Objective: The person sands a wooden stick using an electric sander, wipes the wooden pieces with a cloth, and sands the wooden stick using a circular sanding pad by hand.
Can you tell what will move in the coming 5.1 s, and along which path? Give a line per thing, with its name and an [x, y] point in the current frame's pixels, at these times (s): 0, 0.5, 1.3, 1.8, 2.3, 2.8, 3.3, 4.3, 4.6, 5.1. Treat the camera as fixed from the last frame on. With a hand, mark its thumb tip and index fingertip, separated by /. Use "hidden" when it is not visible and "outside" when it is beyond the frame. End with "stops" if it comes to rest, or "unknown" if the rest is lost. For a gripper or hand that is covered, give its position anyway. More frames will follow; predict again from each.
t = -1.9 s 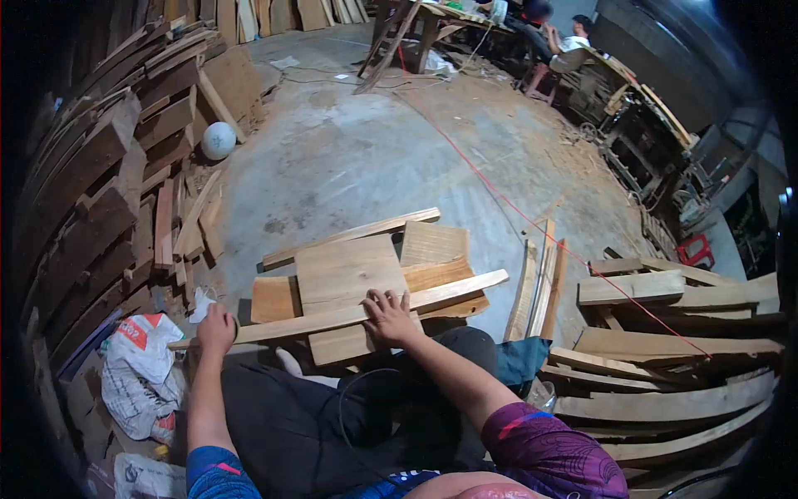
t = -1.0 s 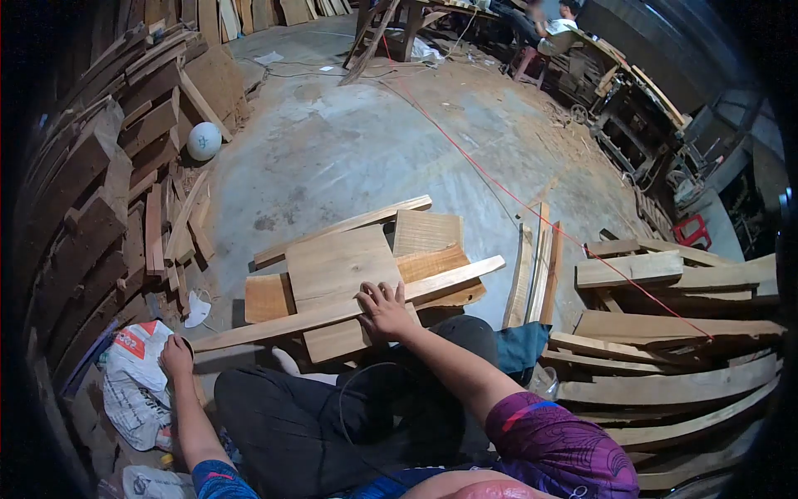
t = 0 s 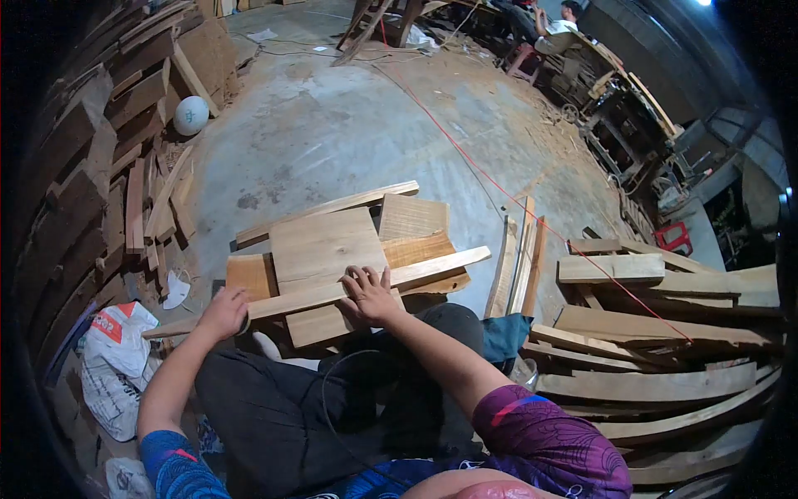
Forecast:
long tapered wooden stick: [317, 297] [327, 294] [322, 297] [302, 308] [307, 305] [315, 302] [322, 295] [310, 303] stops
round black sanding pad: [238, 319] hidden hidden [299, 302] [321, 292] [352, 286] [386, 274] [367, 282] [424, 251] [374, 271]
left hand: [246, 309]/[249, 297] [320, 285]/[307, 263] [311, 310]/[308, 292] [295, 322]/[290, 303] [318, 313]/[310, 294] [317, 313]/[309, 296] [297, 282]/[296, 280] [295, 285]/[295, 281] [293, 284]/[295, 280] [306, 283]/[294, 272]
right hand: [343, 300]/[345, 278] [340, 315]/[346, 268] [355, 298]/[354, 274] [319, 312]/[313, 286] [328, 303]/[328, 281] [356, 293]/[357, 270] [396, 277]/[394, 255] [372, 293]/[365, 269] [413, 257]/[417, 245] [367, 279]/[371, 251]

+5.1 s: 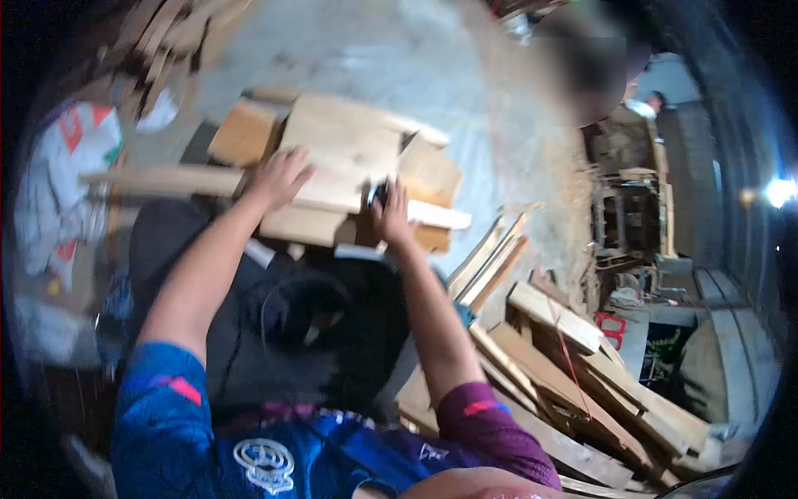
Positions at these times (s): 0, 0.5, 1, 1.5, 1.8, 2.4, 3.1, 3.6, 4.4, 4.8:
round black sanding pad: [379, 196] [311, 186] [320, 193] [320, 192] [319, 192] [318, 190] [305, 189] [294, 192] [184, 165] [157, 158]
left hand: [313, 169]/[303, 152] [316, 190]/[313, 166] [325, 193]/[321, 167] [326, 193]/[324, 169] [326, 191]/[323, 168] [320, 196]/[321, 165] [309, 197]/[311, 178] [304, 199]/[304, 176] [190, 176]/[181, 152] [165, 156]/[159, 140]
right hand: [368, 199]/[388, 175] [301, 211]/[333, 156] [588, 418]/[617, 400] [600, 419]/[616, 405] [621, 406]/[632, 392] [675, 432]/[676, 418] [637, 322]/[672, 320] [642, 481]/[650, 475] [359, 220]/[382, 183] [349, 217]/[373, 187]

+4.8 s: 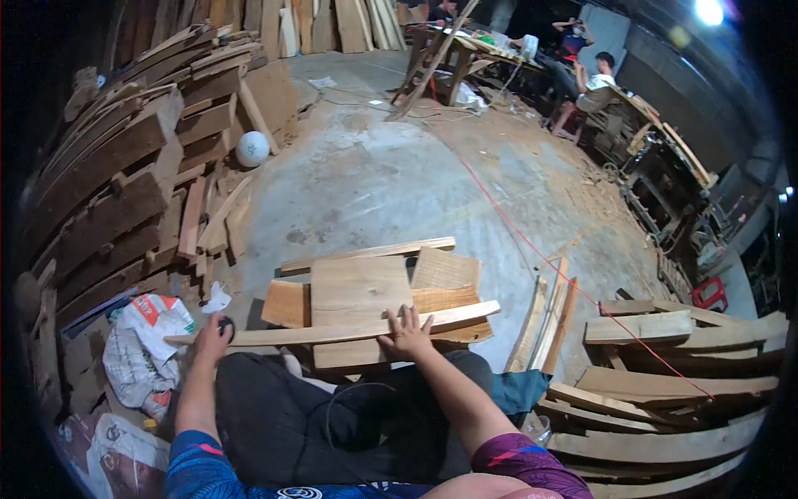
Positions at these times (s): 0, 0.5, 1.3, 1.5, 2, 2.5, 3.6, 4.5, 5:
long tapered wooden stick: [337, 332] [335, 334] [330, 334] [331, 334] [323, 327] stops
round black sanding pad: [223, 329] [215, 328] [219, 331] [213, 337] [211, 325] [181, 311] [353, 320] [370, 324] [359, 321]
left hand: [229, 327]/[221, 317] [218, 328]/[212, 317] [224, 332]/[218, 321] [216, 335]/[210, 325] [215, 322]/[206, 314] [183, 302]/[176, 300] [358, 329]/[358, 310] [377, 325]/[372, 305] [367, 324]/[359, 303]
right hand: [379, 338]/[390, 309] [375, 343]/[389, 309] [373, 341]/[388, 311] [374, 342]/[388, 311] [372, 343]/[388, 314] [373, 344]/[389, 313] [372, 342]/[389, 307] [376, 358]/[394, 304] [375, 357]/[389, 302]

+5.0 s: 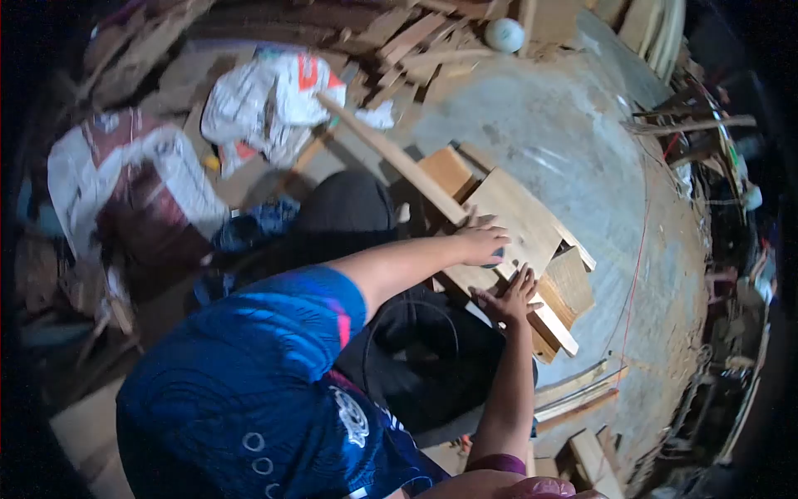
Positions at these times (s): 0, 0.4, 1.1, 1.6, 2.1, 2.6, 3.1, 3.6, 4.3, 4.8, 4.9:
round black sanding pad: [494, 253] [497, 262] [536, 285] [555, 309] [521, 272] [513, 277] [545, 295] [567, 338] [562, 327] hidden hidden
left hand: [499, 263]/[507, 240] [497, 268]/[514, 235] [471, 250]/[486, 237] [467, 245]/[480, 232] [465, 247]/[478, 230] [467, 246]/[481, 231] [466, 247]/[482, 232] [467, 245]/[481, 229] [466, 241]/[487, 228] [488, 212]/[494, 205] [490, 217]/[494, 208]
right hand: [475, 293]/[527, 265] [490, 283]/[536, 264] [528, 274]/[543, 272] [547, 303]/[556, 298] [520, 275]/[533, 266] [516, 282]/[533, 272] [539, 289]/[549, 289] [563, 323]/[571, 326] [558, 324]/[564, 321] [447, 228]/[484, 217] [442, 227]/[488, 214]

